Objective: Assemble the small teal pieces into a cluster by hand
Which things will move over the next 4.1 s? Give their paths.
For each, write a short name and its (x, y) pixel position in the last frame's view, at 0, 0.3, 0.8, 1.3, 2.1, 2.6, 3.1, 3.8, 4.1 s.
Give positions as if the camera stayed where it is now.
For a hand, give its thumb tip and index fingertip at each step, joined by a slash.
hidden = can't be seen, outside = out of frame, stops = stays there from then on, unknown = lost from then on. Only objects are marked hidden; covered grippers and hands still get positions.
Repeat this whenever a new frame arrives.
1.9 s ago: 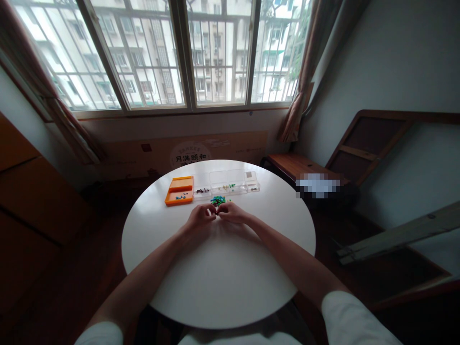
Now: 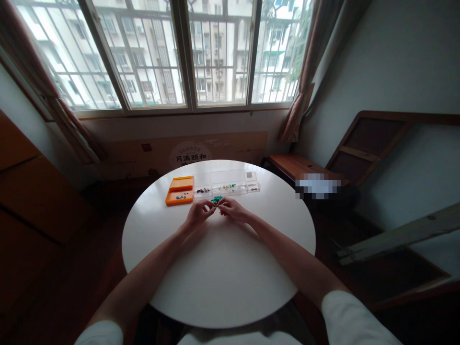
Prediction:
thin brown building-block stem: (218, 203) (219, 203) (219, 204) (219, 204) (218, 204) (219, 204) (218, 204) (219, 204) (227, 197)
small dark building-block rod: (213, 207) (206, 201) (196, 195) (189, 195) (190, 196) (192, 194) (192, 195) (202, 201) (210, 204)
left hand: (216, 209)/(215, 207) (211, 202)/(209, 202) (198, 196)/(197, 197) (191, 196)/(191, 194) (192, 196)/(190, 195) (193, 197)/(192, 198) (193, 198)/(192, 197) (203, 202)/(205, 201) (212, 211)/(214, 206)
right hand: (218, 207)/(218, 207) (218, 208)/(216, 206) (216, 209)/(215, 209) (216, 210)/(216, 210) (216, 209)/(215, 211) (216, 210)/(215, 211) (216, 210)/(216, 211) (217, 209)/(216, 210) (228, 201)/(225, 200)

